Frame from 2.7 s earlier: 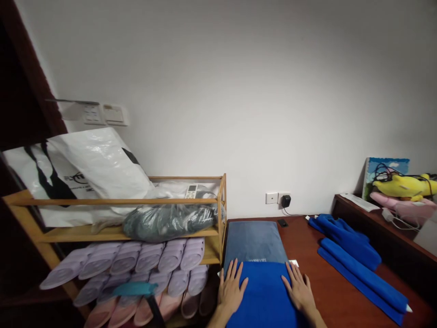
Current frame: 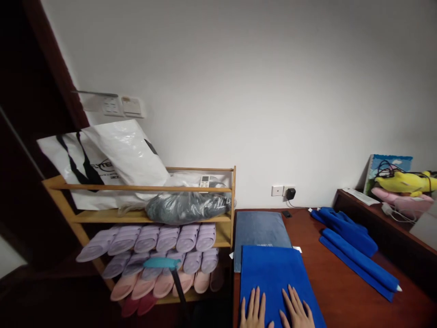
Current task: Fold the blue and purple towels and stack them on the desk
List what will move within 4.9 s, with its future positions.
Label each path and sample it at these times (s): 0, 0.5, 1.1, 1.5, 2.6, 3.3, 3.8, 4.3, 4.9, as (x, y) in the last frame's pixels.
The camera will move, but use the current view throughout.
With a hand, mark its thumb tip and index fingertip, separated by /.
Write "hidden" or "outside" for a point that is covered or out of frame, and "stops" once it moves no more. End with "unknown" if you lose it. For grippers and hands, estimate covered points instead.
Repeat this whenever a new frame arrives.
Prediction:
blue towel: (275, 289) (276, 288) (277, 289) (282, 312) (291, 325) outside (283, 293) (275, 271) (266, 258)
left hand: (266, 319)/(265, 293) (269, 315)/(268, 287) (261, 287)/(257, 265) (263, 319)/(261, 292) (250, 286)/(248, 293) (236, 277)/(235, 285) (244, 231)/(245, 238) (246, 219)/(245, 224) (248, 235)/(245, 225)
right hand: (280, 310)/(282, 290) (282, 296)/(283, 283) (284, 285)/(286, 267) (292, 319)/(295, 294) (337, 305)/(333, 304) (355, 284)/(348, 285) (327, 239)/(320, 242) (306, 226)/(305, 232) (280, 239)/(284, 230)

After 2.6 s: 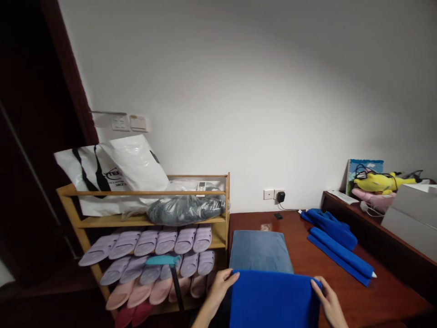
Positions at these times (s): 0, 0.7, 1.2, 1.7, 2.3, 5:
blue towel: (274, 302) (269, 301) (266, 272) (263, 262) (258, 254) (257, 235)
left hand: (240, 272)/(239, 281) (227, 257)/(226, 265) (234, 225)/(235, 232) (238, 219)/(237, 223) (241, 235)/(239, 226) (248, 274)/(246, 259)
right hand: (312, 283)/(311, 285) (319, 259)/(317, 262) (302, 227)/(298, 232) (290, 221)/(289, 227) (270, 237)/(274, 230) (264, 265)/(268, 255)

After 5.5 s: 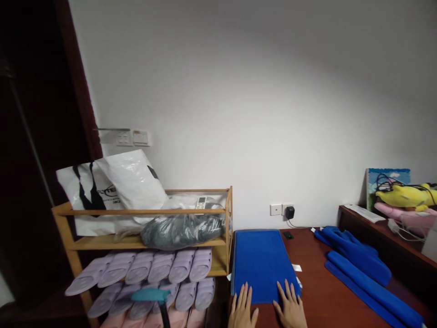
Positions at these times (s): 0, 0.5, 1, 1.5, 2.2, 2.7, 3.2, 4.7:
blue towel: (366, 289) (366, 289) (366, 289) (371, 291) (372, 327) outside outside outside
left hand: (255, 310)/(251, 287) (255, 309)/(252, 286) (255, 308)/(252, 286) (256, 306)/(253, 285) (257, 307)/(253, 285) outside outside outside/(262, 327)
right hand: (274, 299)/(279, 282) (292, 306)/(296, 291) (306, 304)/(309, 290) (378, 316)/(382, 314) outside outside unknown

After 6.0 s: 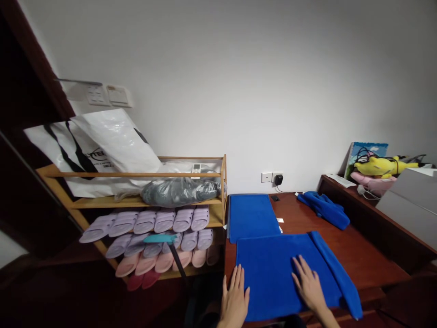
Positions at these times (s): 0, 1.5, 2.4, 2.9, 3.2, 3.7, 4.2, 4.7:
blue towel: (287, 273) (283, 277) (289, 273) (286, 270) (285, 266) (281, 261) (284, 260) (282, 252)
left hand: (245, 288)/(245, 268) (254, 282)/(253, 262) (249, 285)/(253, 264) (226, 250)/(223, 251) (228, 248)/(226, 253) (224, 243)/(222, 246) (222, 235)/(220, 238) (225, 224)/(222, 228)
right hand: (297, 274)/(297, 259) (301, 267)/(302, 254) (356, 274)/(353, 266) (338, 252)/(336, 249) (340, 250)/(336, 248) (343, 247)/(344, 247) (352, 234)/(349, 237) (336, 225)/(337, 227)

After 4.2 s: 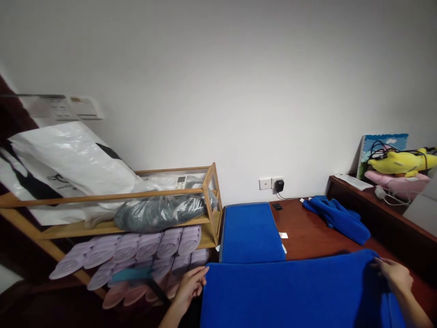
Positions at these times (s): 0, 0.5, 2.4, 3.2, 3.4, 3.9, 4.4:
blue towel: (290, 297) (287, 284) (296, 294) (300, 280) (299, 282) (297, 285) outside
left hand: (209, 267)/(209, 269) (214, 249)/(213, 252) (216, 324)/(214, 299) (282, 242)/(279, 240) (284, 244)/(280, 238) (289, 236)/(287, 233) (276, 238)/(267, 234)
right hand: (378, 254)/(373, 256) (354, 241)/(356, 242) (365, 324)/(359, 299) (333, 203)/(324, 201) (328, 206)/(324, 203) (335, 211)/(329, 214) outside

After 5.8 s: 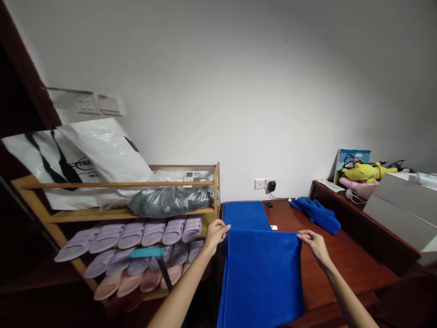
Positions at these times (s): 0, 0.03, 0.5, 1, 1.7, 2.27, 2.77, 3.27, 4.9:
blue towel: (263, 278) (263, 277) (257, 259) (255, 261) (260, 276) (259, 275) (258, 276) (257, 274) (258, 280)
left hand: (233, 224)/(224, 228) (234, 223)/(225, 227) (230, 218)/(229, 220) (232, 219)/(229, 219) (229, 298)/(226, 300) (230, 286)/(220, 296) (218, 312)/(215, 304) (220, 304)/(220, 294) (240, 275)/(242, 263)
right hand: (299, 237)/(299, 235) (297, 235)/(296, 234) (282, 225)/(282, 228) (278, 230)/(277, 227) (297, 292)/(298, 298) (296, 290)/(304, 302) unknown

